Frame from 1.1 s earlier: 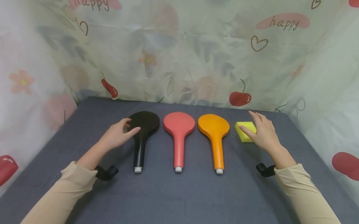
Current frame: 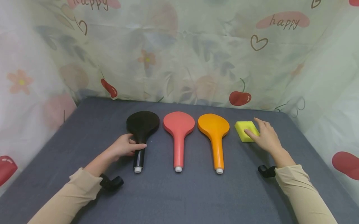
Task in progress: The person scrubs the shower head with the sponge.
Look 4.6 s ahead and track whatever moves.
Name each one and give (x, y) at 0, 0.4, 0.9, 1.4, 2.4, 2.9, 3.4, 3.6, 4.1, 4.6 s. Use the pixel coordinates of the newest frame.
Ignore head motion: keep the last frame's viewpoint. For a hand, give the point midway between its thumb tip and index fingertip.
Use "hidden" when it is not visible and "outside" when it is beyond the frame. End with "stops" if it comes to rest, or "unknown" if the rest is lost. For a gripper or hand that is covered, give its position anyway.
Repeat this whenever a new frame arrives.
black shower head: (141, 134) (142, 134) (145, 124) (159, 120) (181, 121) stops
yellow sponge: (245, 131) (246, 130) (245, 130) (245, 129) (214, 108) (198, 117) (205, 111) (205, 110) (209, 107) (206, 109)
left hand: (142, 140) (146, 141) (145, 133) (157, 131) (177, 134) (180, 136) stops
right hand: (247, 123) (246, 126) (244, 130) (244, 129) (215, 116) (199, 127) (205, 121) (205, 120) stops

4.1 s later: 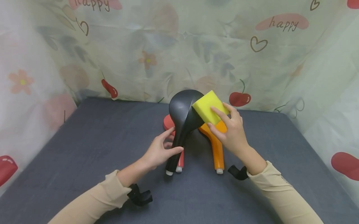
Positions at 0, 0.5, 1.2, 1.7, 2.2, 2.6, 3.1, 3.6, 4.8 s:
black shower head: (184, 123) (184, 122) (185, 123) (185, 123) (187, 125) (189, 125) (191, 126) (191, 127) (190, 129)
yellow sponge: (210, 108) (207, 109) (213, 100) (210, 101) (208, 100) (213, 96) (212, 94) (201, 100) (193, 110)
left hand: (179, 136) (179, 136) (180, 137) (180, 137) (181, 142) (183, 143) stops
right hand: (208, 118) (207, 119) (211, 109) (209, 109) (208, 109) (211, 104) (209, 104) (200, 111) (194, 120)

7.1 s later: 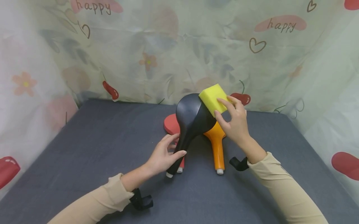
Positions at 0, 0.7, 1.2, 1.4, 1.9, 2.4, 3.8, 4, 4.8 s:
yellow sponge: (215, 100) (216, 103) (210, 107) (204, 112) (203, 115) (214, 104) (219, 101) (220, 99) (219, 94)
right hand: (215, 107) (216, 112) (211, 118) (205, 123) (206, 126) (215, 113) (223, 104) (225, 101) (224, 96)

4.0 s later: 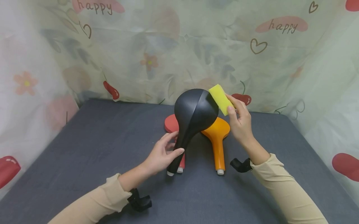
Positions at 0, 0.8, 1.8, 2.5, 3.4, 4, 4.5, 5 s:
black shower head: (190, 122) (193, 122) (196, 126) (197, 127) (197, 130) (192, 134) (208, 109) (197, 129)
yellow sponge: (221, 100) (220, 95) (217, 94) (213, 94) (204, 98) (192, 106) (184, 120) (208, 97)
right hand: (226, 102) (225, 97) (225, 94) (221, 94) (205, 102) (189, 117) (184, 130) (209, 107)

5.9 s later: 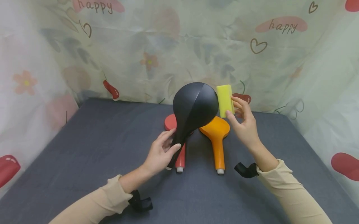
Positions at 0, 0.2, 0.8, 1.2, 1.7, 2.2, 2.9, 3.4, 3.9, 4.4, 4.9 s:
black shower head: (190, 116) (188, 116) (189, 121) (188, 127) (188, 134) (191, 134) (193, 132) stops
yellow sponge: (225, 101) (222, 103) (217, 102) (211, 104) (195, 113) (195, 113) (203, 105) (204, 104) (197, 113) (203, 109) (209, 107)
left hand: (179, 136) (179, 135) (186, 140) (191, 145) (189, 145) (188, 148) (186, 146) stops
right hand: (227, 105) (224, 108) (217, 108) (213, 111) (197, 123) (196, 122) (200, 115) (201, 115) (197, 123) (202, 119) (207, 117)

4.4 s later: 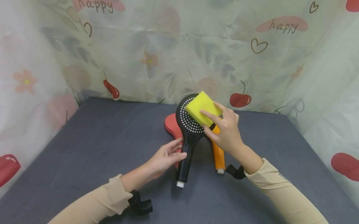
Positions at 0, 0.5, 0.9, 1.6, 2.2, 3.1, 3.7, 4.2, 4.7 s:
black shower head: (192, 130) (192, 130) (190, 138) (190, 131) (190, 127) (187, 124) (185, 125) (182, 122) (180, 123)
yellow sponge: (203, 109) (210, 107) (193, 121) (198, 118) (211, 110) (213, 112) (204, 122) (196, 133) (195, 135)
left hand: (185, 145) (184, 144) (185, 143) (184, 143) (183, 143) (181, 140) (183, 138) (182, 136) (178, 131)
right hand: (202, 119) (208, 117) (196, 130) (199, 128) (210, 120) (211, 121) (204, 132) (199, 143) (198, 144)

